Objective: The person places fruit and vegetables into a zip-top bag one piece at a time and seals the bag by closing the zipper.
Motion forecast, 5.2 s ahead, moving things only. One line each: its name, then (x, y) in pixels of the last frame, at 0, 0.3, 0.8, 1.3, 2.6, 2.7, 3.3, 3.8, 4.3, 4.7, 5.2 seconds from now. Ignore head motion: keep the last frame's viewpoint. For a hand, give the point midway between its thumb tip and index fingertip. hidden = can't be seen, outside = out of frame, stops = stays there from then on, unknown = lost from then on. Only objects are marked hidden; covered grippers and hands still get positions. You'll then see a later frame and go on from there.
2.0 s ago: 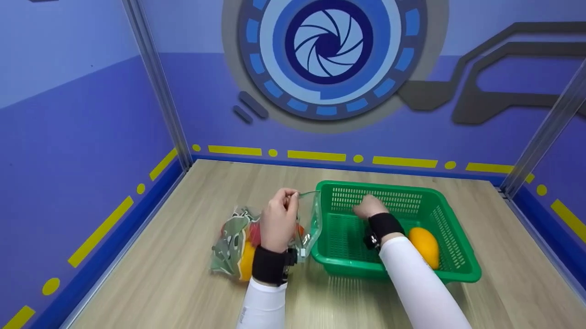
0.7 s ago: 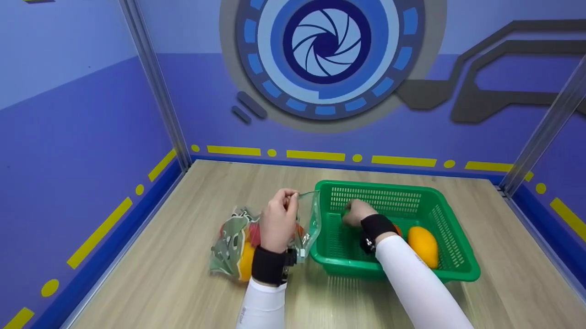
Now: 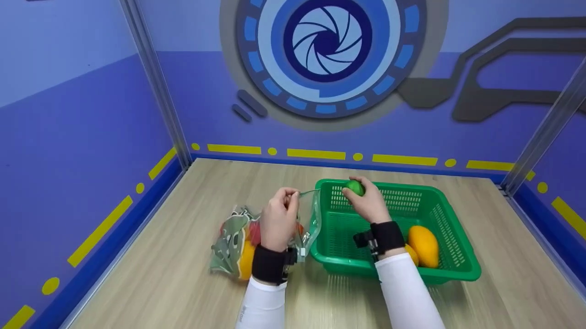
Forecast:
small green lime: (354, 188) (353, 190) (336, 202) (303, 218) hidden hidden hidden hidden hidden hidden hidden
red-orange persimmon: (390, 233) (390, 233) (390, 233) (390, 233) (390, 233) (390, 233) (390, 233) (390, 233) (390, 233) (377, 237) (365, 234)
right hand: (350, 186) (349, 187) (330, 199) (296, 215) (296, 217) (298, 216) (317, 204) (357, 190) (368, 206) (367, 226) (359, 232)

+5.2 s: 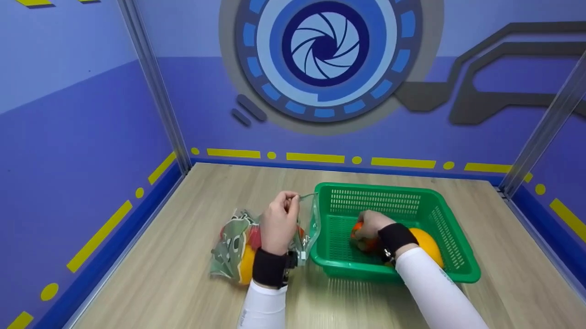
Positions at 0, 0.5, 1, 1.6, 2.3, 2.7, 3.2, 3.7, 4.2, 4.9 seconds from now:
red-orange persimmon: (364, 236) (355, 219) (344, 205) (321, 217) hidden hidden hidden hidden hidden hidden
right hand: (359, 235) (352, 216) (347, 200) (323, 206) (297, 220) (289, 228) (287, 233) (295, 238) (297, 226) (351, 202)

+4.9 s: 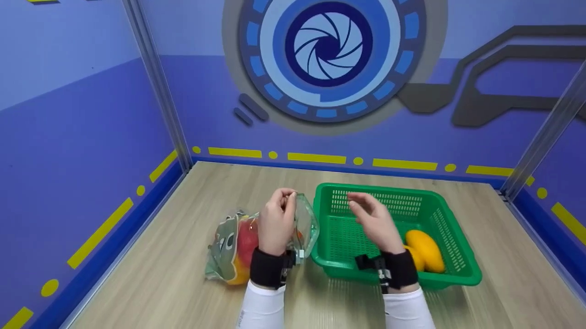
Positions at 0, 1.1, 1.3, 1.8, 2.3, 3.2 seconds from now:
plump yellow mango: (412, 259) (412, 259) (401, 257) (398, 254) (395, 248) (363, 218)
right hand: (352, 203) (386, 243) (385, 257) (384, 257) (381, 245) (356, 210)

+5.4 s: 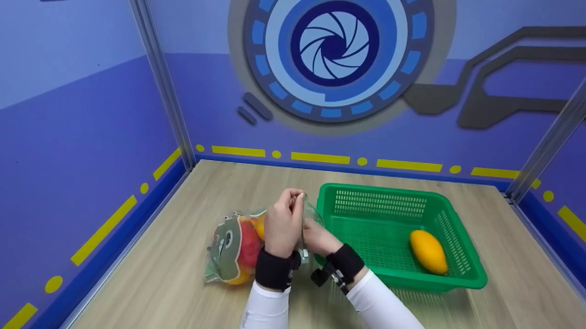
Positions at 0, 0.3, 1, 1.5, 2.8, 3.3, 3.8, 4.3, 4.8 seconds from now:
long yellow mango: (428, 251) (428, 251) (428, 251) (428, 251) (426, 256) (416, 247) (410, 234) (363, 217) (317, 231)
right hand: (292, 237) (297, 232) (326, 214) (357, 204) (409, 251) (403, 238) (404, 227) (358, 209) (309, 226)

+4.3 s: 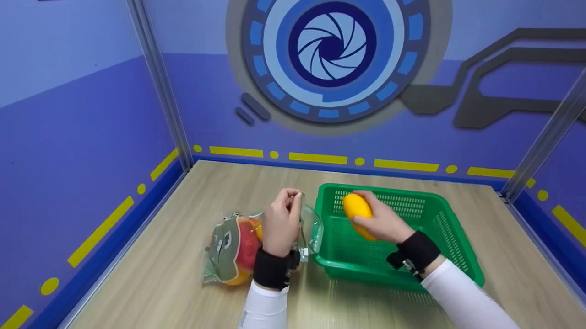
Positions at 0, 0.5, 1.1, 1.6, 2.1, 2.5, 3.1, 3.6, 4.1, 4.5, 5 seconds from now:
clear zip-top bag with green cartoon print: (258, 244) (258, 244) (258, 244) (257, 244) (257, 244) (265, 232) (266, 207) (275, 211) (278, 210) stops
red-orange persimmon: hidden hidden hidden hidden hidden (282, 249) (276, 206) (292, 196) (295, 193) (284, 211) (289, 216)
long yellow mango: (362, 217) (316, 230) (303, 224) (301, 227) (301, 228) (295, 219) (272, 177) (274, 177) (276, 183) (275, 180) (292, 188)
left hand: (305, 199) (304, 199) (304, 198) (301, 197) (298, 197) (278, 179) (232, 145) (265, 145) (278, 147) stops
right hand: (356, 209) (308, 226) (304, 226) (321, 225) (324, 235) (316, 218) (296, 155) (282, 165) (279, 166) (272, 186) (276, 184)

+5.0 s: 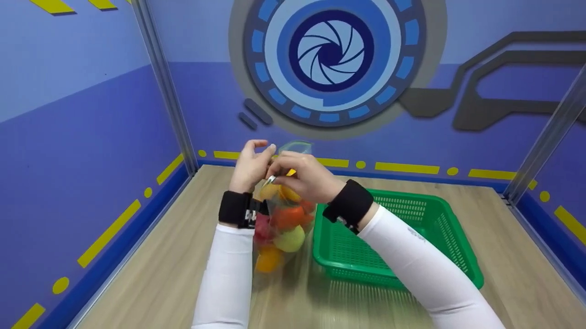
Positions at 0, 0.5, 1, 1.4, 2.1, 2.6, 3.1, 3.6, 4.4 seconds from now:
clear zip-top bag with green cartoon print: (280, 212) (280, 215) (280, 214) (280, 215) (282, 216) (283, 216) (276, 212) (260, 210) hidden
red-orange persimmon: (288, 216) (286, 212) (287, 210) (286, 214) (288, 218) (288, 218) (281, 211) (277, 200) hidden
long yellow mango: (288, 187) (290, 186) (294, 185) (294, 186) (297, 185) (297, 186) (285, 175) (254, 171) hidden
left hand: (276, 149) (275, 177) (274, 173) (281, 168) (285, 177) (279, 177) (280, 173) (288, 173) unknown
right hand: (275, 185) (275, 179) (286, 170) (290, 170) (312, 157) (321, 154) (285, 218) (290, 193) unknown

